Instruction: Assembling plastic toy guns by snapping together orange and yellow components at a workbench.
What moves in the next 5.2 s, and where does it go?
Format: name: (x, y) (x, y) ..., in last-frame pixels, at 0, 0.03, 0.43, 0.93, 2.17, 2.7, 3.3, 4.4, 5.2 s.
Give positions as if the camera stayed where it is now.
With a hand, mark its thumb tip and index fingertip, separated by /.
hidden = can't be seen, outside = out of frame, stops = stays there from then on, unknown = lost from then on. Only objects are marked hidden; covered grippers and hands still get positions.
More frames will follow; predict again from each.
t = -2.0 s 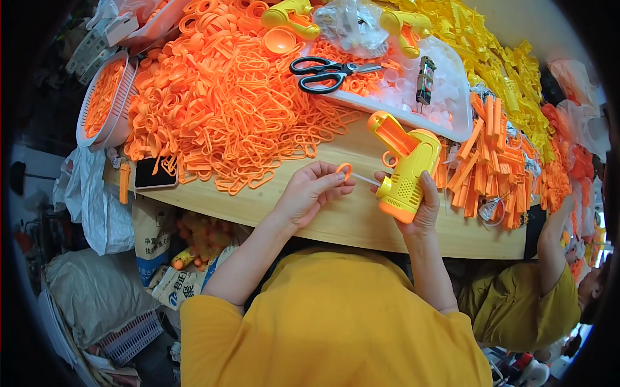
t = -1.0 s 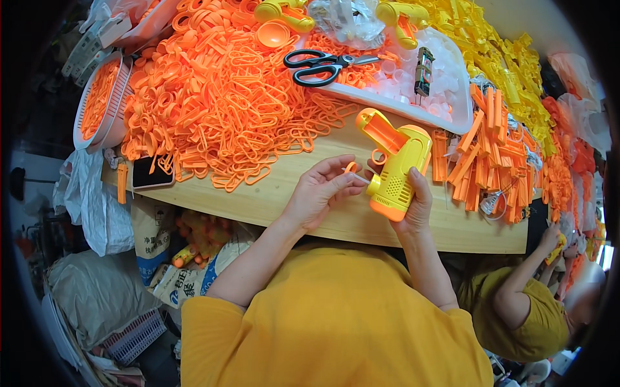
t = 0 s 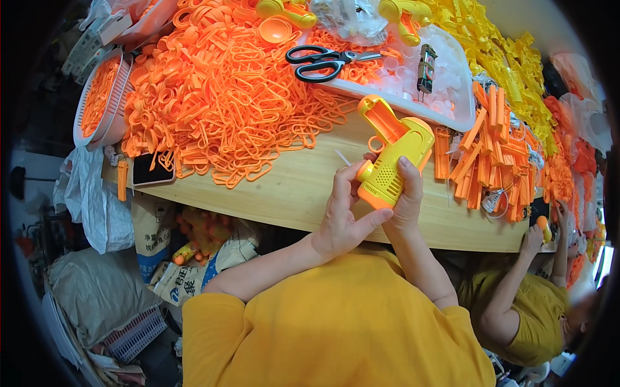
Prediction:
yellow toy bubble gun: (395, 163) (395, 162) (391, 163) (366, 182) (347, 174) stops
small orange collar ring: (363, 170) (363, 170) (363, 167) (361, 210) (359, 204) stops
small printed label: hidden hidden hidden hidden hidden hidden (381, 21) (348, 156) (352, 162)
clear plastic bag of labels: (350, 19) (350, 19) (350, 19) (350, 19) (344, 13) (342, 8) (350, 18) stops
left hand: (389, 216)/(367, 163) (389, 215)/(366, 163) (386, 210)/(363, 160) (268, 181)/(265, 173) (253, 167)/(252, 161) (259, 163)/(258, 157) (264, 149)/(263, 142) (327, 158)/(334, 144) (333, 163)/(339, 150)
right hand: (406, 159)/(386, 143) (405, 159)/(386, 143) (407, 160)/(387, 144) (378, 178)/(377, 155) (360, 6)/(360, 1) (359, 25)/(359, 22) (385, 19)/(384, 15) (369, 157)/(365, 147) (375, 162)/(376, 148)

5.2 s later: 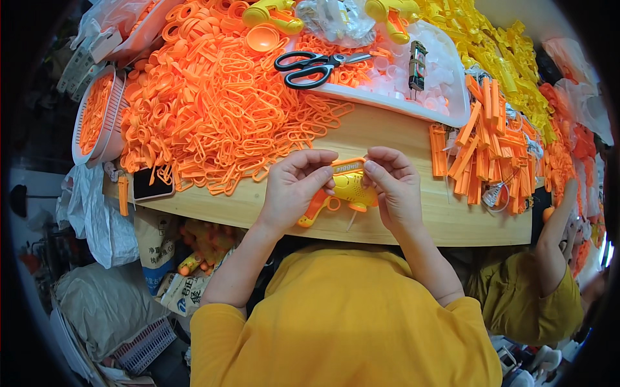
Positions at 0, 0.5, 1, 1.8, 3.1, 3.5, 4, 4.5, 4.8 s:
yellow toy bubble gun: (348, 189) (348, 189) (345, 185) (343, 184) (351, 199) (336, 198) (348, 197) stops
small orange collar ring: (357, 207) hidden hidden hidden hidden (327, 223) stops
orange oval label frame: (347, 165) (341, 171) (327, 182) (332, 189) hidden hidden hidden hidden hidden
small printed label: (347, 166) (341, 171) (327, 182) (332, 189) hidden hidden hidden hidden hidden
small printed label: hidden hidden hidden hidden hidden hidden hidden (358, 14) (361, 86)
left hand: (328, 169)/(333, 156) (333, 173)/(345, 167) (323, 191)/(325, 175) (324, 198)/(323, 182) (268, 178)/(266, 169) (263, 173)/(262, 167) (272, 176)/(270, 168) (273, 166)/(270, 157) (296, 152)/(297, 137)
right hand: (370, 165)/(370, 151) (354, 192)/(364, 183) (355, 198)/(362, 169) (346, 184)/(353, 170) (331, 219)/(333, 177) (331, 162)/(336, 136) (342, 18)/(345, 10) (369, 7)/(368, 7) (380, 75)/(376, 73)

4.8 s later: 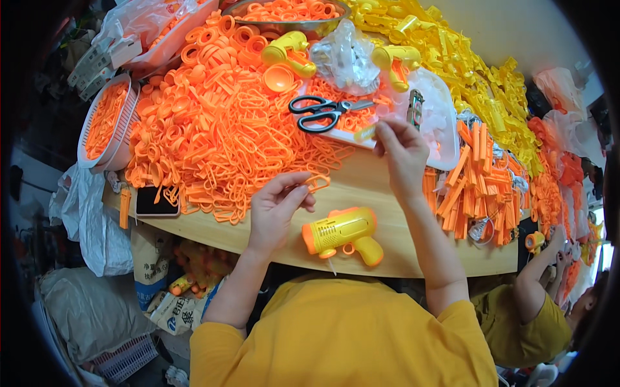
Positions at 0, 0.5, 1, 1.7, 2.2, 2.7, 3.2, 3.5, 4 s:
yellow toy bubble gun: (342, 230) (342, 230) (342, 230) (342, 230) (361, 228) (350, 225) (347, 227) (349, 223) (219, 279)
orange oval label frame: (316, 182) (350, 206) (355, 210) (361, 216) (361, 225) (351, 227) (351, 227) (351, 225) hidden
small printed label: (365, 134) (354, 199) (355, 210) (361, 216) (361, 225) (351, 227) (351, 227) (352, 225) hidden
left hand: (304, 189)/(305, 176) (333, 207)/(340, 195) (337, 212)/(343, 201) (347, 223)/(351, 207) (350, 233)/(355, 222) (339, 230)/(344, 217) (339, 230)/(339, 209) (343, 235)/(339, 201) (229, 275)/(227, 243)
right hand: (383, 124)/(379, 122) (373, 203)/(369, 191) (373, 211)/(367, 198) (379, 211)/(379, 202) (374, 219)/(377, 201) (363, 221)/(364, 208) (362, 223)/(364, 211) (363, 220)/(366, 207) (372, 212)/(370, 205)

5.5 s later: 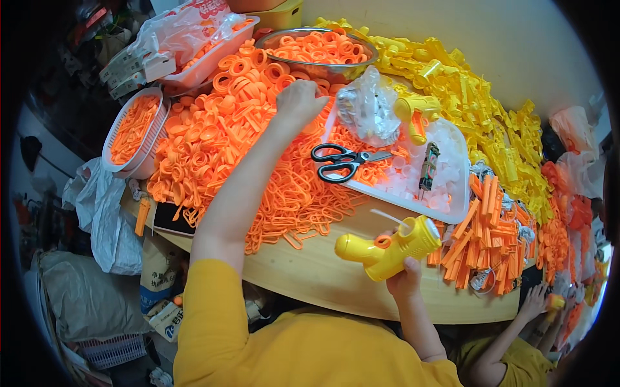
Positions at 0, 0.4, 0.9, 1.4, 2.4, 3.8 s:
yellow toy bubble gun: (397, 250) (406, 264) (411, 275) (398, 288) (356, 311) (349, 317)
orange nozzle ring: hidden (299, 87) (342, 255) (345, 250) (339, 306) (337, 314)
left hand: (326, 104)/(315, 100) (300, 91)/(290, 88) (349, 262)/(344, 246) (346, 266)/(355, 239) (353, 292)/(367, 288) (347, 300)/(366, 290)
right hand: (409, 261)/(397, 230) (417, 267)/(408, 244) (427, 273)/(414, 252) (397, 290)/(399, 264) (349, 323)/(346, 294) (342, 330)/(339, 300)

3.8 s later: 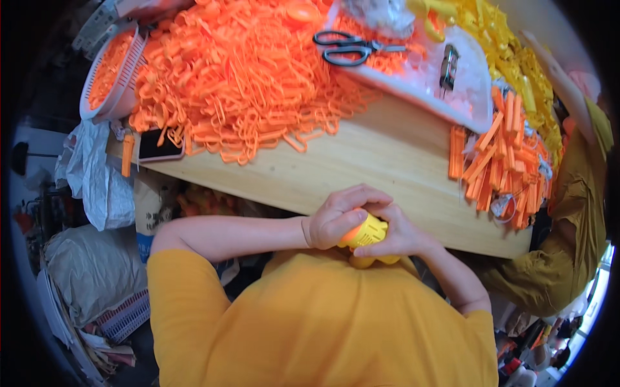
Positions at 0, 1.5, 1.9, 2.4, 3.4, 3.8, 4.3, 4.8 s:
yellow toy bubble gun: (368, 233) (367, 164) (362, 186) (352, 201) (355, 172) (368, 168) (380, 184) (375, 199)
orange nozzle ring: (352, 230) hidden hidden hidden hidden (366, 207) (371, 221) (370, 241)
large orange dome cap: hidden (325, 34) (366, 180) (366, 177) (365, 172) (381, 155) (399, 146) (385, 162)
small orange end cap: hidden hidden hidden hidden hidden hidden (339, 120) (330, 162)
left hand: (365, 212)/(386, 200) (310, 26)/(314, 30) (405, 138)/(380, 144) (393, 165)/(379, 167) (195, 42)/(180, 48) (184, 42)/(181, 33) (336, 128)/(342, 114) (329, 119)/(335, 148)
right hand: (358, 252)/(353, 214) (348, 181)/(371, 144) (335, 188)/(356, 152) (326, 204)/(342, 178) (339, 188)/(366, 155) (356, 172)/(378, 146) (393, 152)/(378, 146) (381, 175)/(368, 164)

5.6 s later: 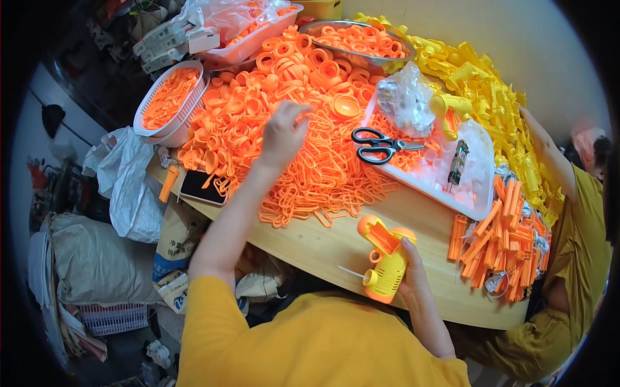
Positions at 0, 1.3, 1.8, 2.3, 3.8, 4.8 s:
yellow toy bubble gun: (388, 266) (435, 257) (434, 257) (392, 266) (411, 239) (406, 244)
orange nozzle ring: (379, 295) (414, 275) (427, 288) (408, 295) (407, 269) (401, 276)
large orange dome cap: (403, 234) (458, 238) (442, 226) hidden (418, 206) (413, 214)
small orange end cap: (365, 224) (440, 210) (405, 223) (349, 252) (377, 206) (375, 212)
small orange sight piece: hidden (368, 246) (371, 231) (417, 248) (429, 234) (424, 233)
left hand: (309, 120)/(312, 113) (362, 247)/(366, 243) (373, 236)/(375, 229) (414, 250)/(413, 242) (373, 214)/(377, 204) (327, 113)/(328, 106)
right hand: (404, 238)/(383, 237) (459, 258)/(445, 235) (458, 247)/(431, 233) (430, 238)/(385, 244) (436, 231)/(408, 219) (427, 238)/(402, 228)

